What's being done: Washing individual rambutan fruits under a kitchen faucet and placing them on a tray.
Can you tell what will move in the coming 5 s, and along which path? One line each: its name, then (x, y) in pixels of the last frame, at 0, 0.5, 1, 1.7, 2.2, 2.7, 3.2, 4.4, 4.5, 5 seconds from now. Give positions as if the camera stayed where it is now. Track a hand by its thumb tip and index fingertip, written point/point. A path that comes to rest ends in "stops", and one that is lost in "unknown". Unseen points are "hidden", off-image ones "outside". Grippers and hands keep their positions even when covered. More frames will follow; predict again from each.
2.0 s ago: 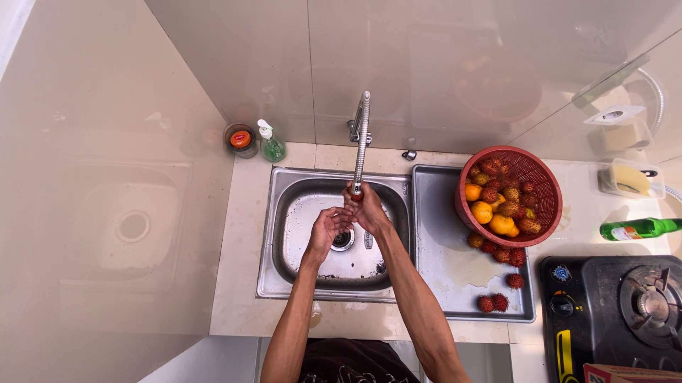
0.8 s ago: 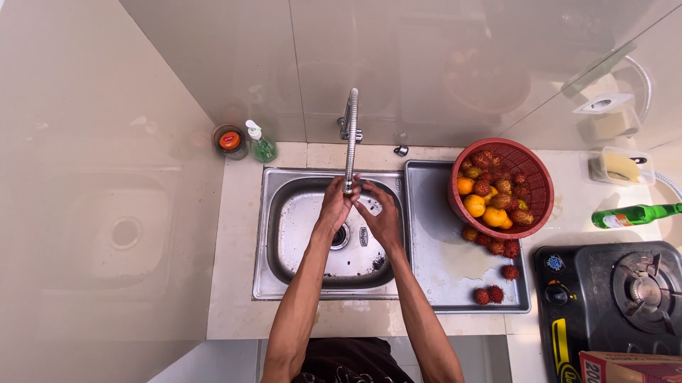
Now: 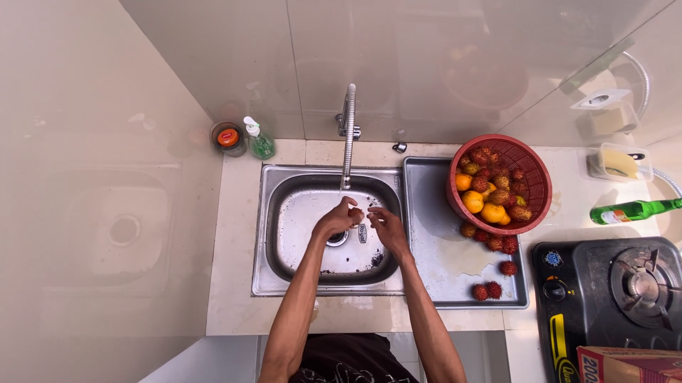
red-orange rambutan: (355, 215) (369, 201) (369, 201) (439, 186) hidden hidden hidden hidden hidden hidden
red spiky rambutan: (480, 292) (480, 292) (480, 292) (480, 292) (480, 292) (481, 292) (462, 266) (341, 190) (338, 189) (336, 196)
dark red spiky rambutan: (493, 289) (493, 289) (493, 289) (493, 289) (493, 289) (495, 292) (475, 269) (363, 205) (361, 204) (351, 202)
left hand: (361, 218)/(357, 208) (371, 204)/(371, 192) (371, 204)/(367, 197) (373, 222)/(359, 218) (404, 235)/(393, 230) (426, 248)/(418, 241) (408, 243)/(402, 237) (333, 177)/(342, 174) (327, 177)/(341, 174) (314, 180)/(319, 161)
right hand: (371, 215)/(367, 209) (376, 201)/(376, 194) (371, 203)/(376, 186) (433, 191)/(441, 190) (519, 189)/(527, 179) (474, 288)/(477, 283) (455, 259)/(459, 262) (367, 177)/(355, 183) (363, 176)/(351, 182) (334, 185)/(334, 204)

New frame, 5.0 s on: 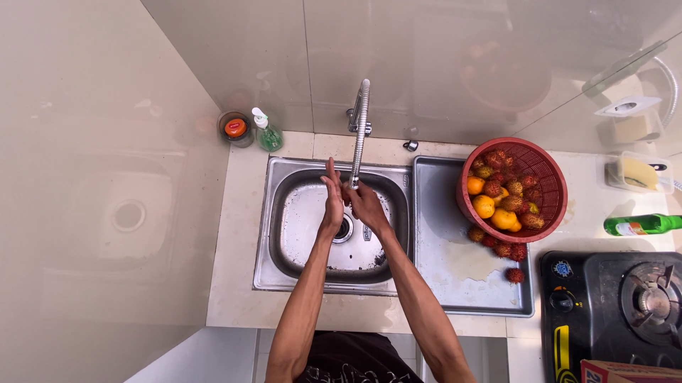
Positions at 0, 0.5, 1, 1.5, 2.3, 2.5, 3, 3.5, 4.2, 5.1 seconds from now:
red spiky rambutan: (345, 194) (347, 178) hidden hidden (352, 187) (353, 187) (355, 188) (351, 184) (361, 184) hidden
dark red spiky rambutan: (360, 200) (349, 197) (349, 197) (351, 199) (354, 202) (357, 202) (365, 204) (384, 197) (369, 213) (355, 201)
left hand: (324, 175)/(330, 155) (340, 177)/(342, 164) (343, 176)/(342, 160) (351, 192)/(346, 173) (347, 182)/(357, 172) (341, 176)/(352, 174) (355, 175)/(358, 173) (348, 160)/(353, 177) (361, 183)/(363, 171) (346, 188)/(338, 171)
right hand: (344, 181)/(343, 200) (345, 173)/(345, 175) (347, 178)/(344, 178) (351, 177)/(344, 179) (353, 176)/(350, 175) (351, 186)/(351, 178) (360, 172)/(347, 177) (383, 184)/(373, 186) (376, 182)/(367, 183) (348, 175)/(359, 166)

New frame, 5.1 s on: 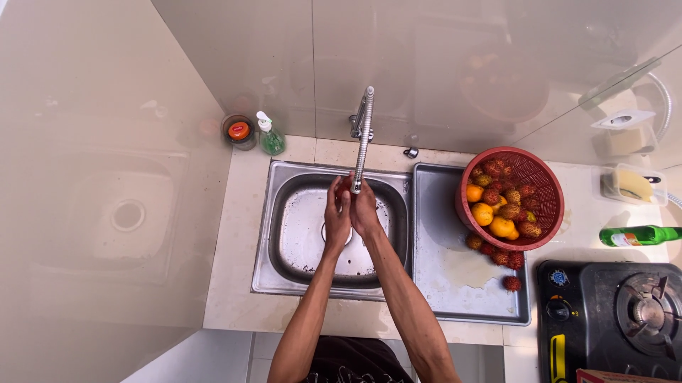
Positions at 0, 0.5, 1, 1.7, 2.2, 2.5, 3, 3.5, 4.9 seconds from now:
red spiky rambutan: hidden hidden (362, 185) (361, 184) (346, 194) (349, 187) hidden hidden (356, 192)
dark red spiky rambutan: (355, 206) (348, 199) (376, 209) (355, 211) (348, 210) (350, 207) (354, 210) hidden (359, 203)
left hand: (347, 193)/(339, 176) (342, 186)/(346, 181) (358, 178)/(367, 176) (350, 182)/(351, 170) (339, 189)/(343, 183) (348, 193)/(348, 176) (351, 191)/(354, 177) (354, 183)/(359, 173) (353, 189)/(345, 181)
right hand: (348, 180)/(359, 171) (349, 181)/(358, 179) (379, 191)/(377, 194) (356, 186)/(353, 174) (343, 188)/(337, 185) (359, 182)/(345, 190) (361, 184)/(343, 199) (341, 192)/(342, 179) (364, 172)/(356, 181)

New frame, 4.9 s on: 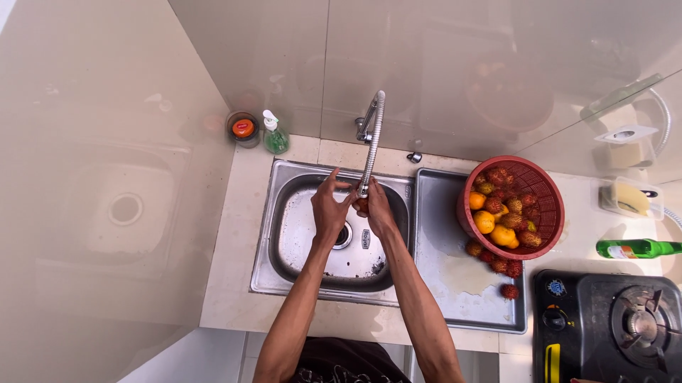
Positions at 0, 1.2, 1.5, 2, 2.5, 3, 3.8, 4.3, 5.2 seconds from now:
red spiky rambutan: (359, 196) (344, 188) (353, 192) hidden hidden hidden hidden hidden hidden
round red rambutan: (509, 292) (509, 292) (509, 292) (509, 292) (509, 292) (509, 292) (509, 292) (512, 286) (390, 243)
large red spiky rambutan: (514, 268) (514, 268) (514, 268) (514, 268) (514, 268) (514, 268) (514, 268) (514, 263) (390, 224)
left hand: (357, 192)/(349, 184) (340, 189)/(345, 182) (346, 187)/(340, 174) (346, 176)/(359, 178) (353, 188)/(359, 178) (379, 227)/(376, 226) (439, 243)/(437, 236) (443, 259)/(441, 255) (354, 222)/(357, 216)
right hand: (367, 175)/(359, 184) (343, 186)/(339, 195) (360, 185)/(346, 195) (347, 193)/(351, 205) (336, 200)/(339, 193) (376, 234)/(376, 228) (556, 249)/(553, 245) (495, 271)/(516, 256) (397, 216)/(384, 219)

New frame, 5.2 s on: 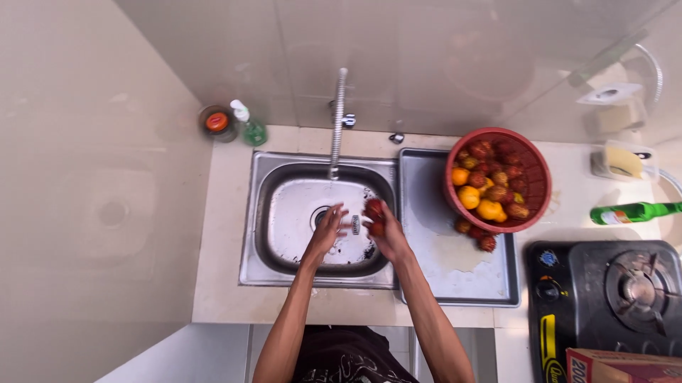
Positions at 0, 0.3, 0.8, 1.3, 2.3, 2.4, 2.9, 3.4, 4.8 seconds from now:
round red rambutan: (375, 228) (338, 198) (335, 194) (327, 189) (309, 194) (312, 194) (317, 191) (313, 189) (307, 186)
large red spiky rambutan: (374, 209) (336, 180) (330, 174) (334, 169) (338, 176) (340, 179) (338, 177) (337, 182) (333, 173)
left hand: (338, 209)/(342, 203) (328, 178)/(331, 166) (321, 164)/(325, 165) (332, 183)/(326, 174) (304, 185)/(315, 178) (309, 186)/(316, 175) (315, 184)/(321, 179) (319, 184)/(315, 173) (305, 180)/(308, 169)
right hand: (381, 201)/(369, 205) (334, 170)/(334, 176) (333, 161)/(326, 173) (339, 162)/(328, 159) (336, 158)/(330, 161) (342, 163)/(330, 162) (329, 174)/(331, 161) (330, 171)/(331, 162) (339, 164)/(328, 160)

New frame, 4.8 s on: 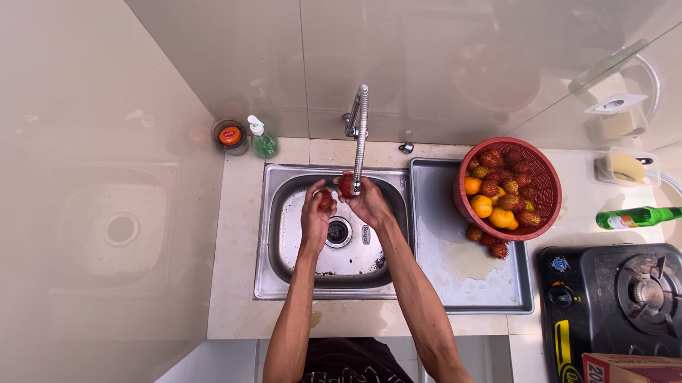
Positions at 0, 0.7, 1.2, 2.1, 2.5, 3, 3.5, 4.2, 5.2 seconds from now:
round red rambutan: (324, 199) (352, 190) (357, 185) (348, 190) (341, 184) (354, 186) (353, 189) (350, 193) hidden
large red spiky rambutan: (348, 185) (377, 200) (383, 205) (378, 210) (379, 212) (379, 212) (380, 212) (351, 214) (341, 200)
left hand: (320, 193)/(323, 181) (352, 175)/(355, 175) (355, 168)/(355, 177) (349, 175)/(357, 179) (340, 169)/(347, 177) (357, 172)/(362, 176) (356, 179)/(361, 181) (337, 178)/(351, 168) (336, 189)/(342, 182)
right hand: (354, 177)/(343, 172) (378, 181)/(367, 181) (386, 187)/(373, 185) (380, 195)/(370, 191) (380, 197)/(371, 193) (380, 197)/(371, 194) (382, 199)/(373, 195) (347, 194)/(350, 182) (343, 169)/(346, 169)

